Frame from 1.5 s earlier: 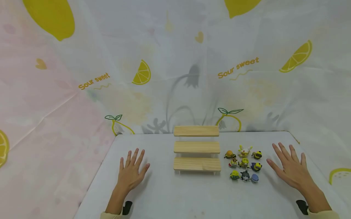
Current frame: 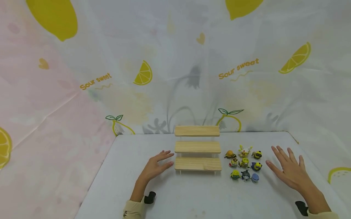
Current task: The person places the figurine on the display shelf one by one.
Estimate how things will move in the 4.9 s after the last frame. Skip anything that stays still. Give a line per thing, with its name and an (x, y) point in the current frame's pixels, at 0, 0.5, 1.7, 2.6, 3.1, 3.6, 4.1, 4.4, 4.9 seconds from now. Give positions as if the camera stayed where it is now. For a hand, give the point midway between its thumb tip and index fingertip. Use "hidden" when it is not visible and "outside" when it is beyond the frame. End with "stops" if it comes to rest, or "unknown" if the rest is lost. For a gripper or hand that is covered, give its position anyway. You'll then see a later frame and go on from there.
blue figurine: (255, 178) (255, 178) (255, 178) (255, 178) (255, 178) (255, 177) (257, 177) (256, 173) (237, 163)
right hand: (267, 154) (267, 155) (261, 157) (252, 178) (250, 180) (251, 180) (253, 180) (252, 175) (233, 167)

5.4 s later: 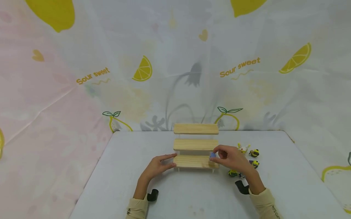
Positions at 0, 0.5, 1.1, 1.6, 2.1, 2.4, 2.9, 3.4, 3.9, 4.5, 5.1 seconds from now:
blue figurine: (213, 156) (191, 156) (180, 157) (178, 158) stops
right hand: (209, 159) (187, 158) (175, 159) (174, 160) (173, 160) (181, 159) (201, 160) (219, 163) (233, 166) (240, 169) (240, 170)

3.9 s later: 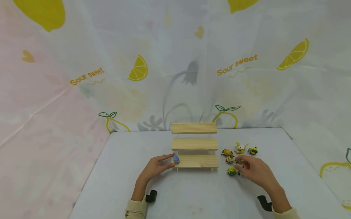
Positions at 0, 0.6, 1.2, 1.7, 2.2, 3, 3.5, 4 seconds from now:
dark gray and white figurine: (242, 172) (242, 172) (241, 172) (244, 169) (232, 162) (209, 159) (199, 158) (194, 159)
right hand: (232, 165) (239, 168) (239, 169) (242, 166) (230, 160) (206, 156) (196, 155) (191, 156)

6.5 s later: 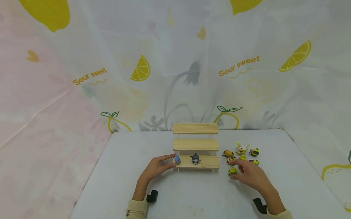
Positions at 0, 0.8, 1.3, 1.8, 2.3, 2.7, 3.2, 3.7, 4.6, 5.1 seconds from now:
yellow and green figurine: (233, 172) (233, 171) (234, 170) (229, 162) (221, 159) (216, 159) stops
right hand: (227, 172) (230, 174) (230, 172) (225, 164) (217, 161) (213, 160) (211, 160) (210, 160) (220, 161) (228, 159)

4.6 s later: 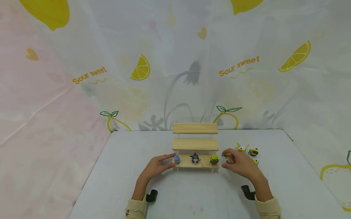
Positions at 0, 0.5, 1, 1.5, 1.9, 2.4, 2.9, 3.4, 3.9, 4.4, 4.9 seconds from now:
cream figurine with red accents: (231, 160) (231, 160) (230, 160) (231, 160) (230, 160) (230, 159) (227, 152) (209, 144) (188, 141) (179, 141) (179, 141)
right hand: (220, 161) (227, 159) (229, 160) (229, 160) (229, 160) (228, 159) (226, 151) (207, 143) (185, 139) (176, 139) (175, 140)

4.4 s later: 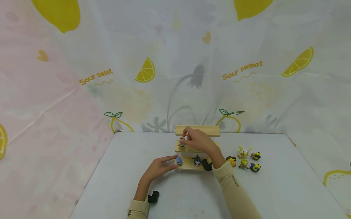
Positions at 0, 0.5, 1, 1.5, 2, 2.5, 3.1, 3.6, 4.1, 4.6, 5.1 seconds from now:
right hand: (179, 140) (178, 141) (178, 141) (190, 145) (205, 148) (221, 155) (236, 160) (240, 163) stops

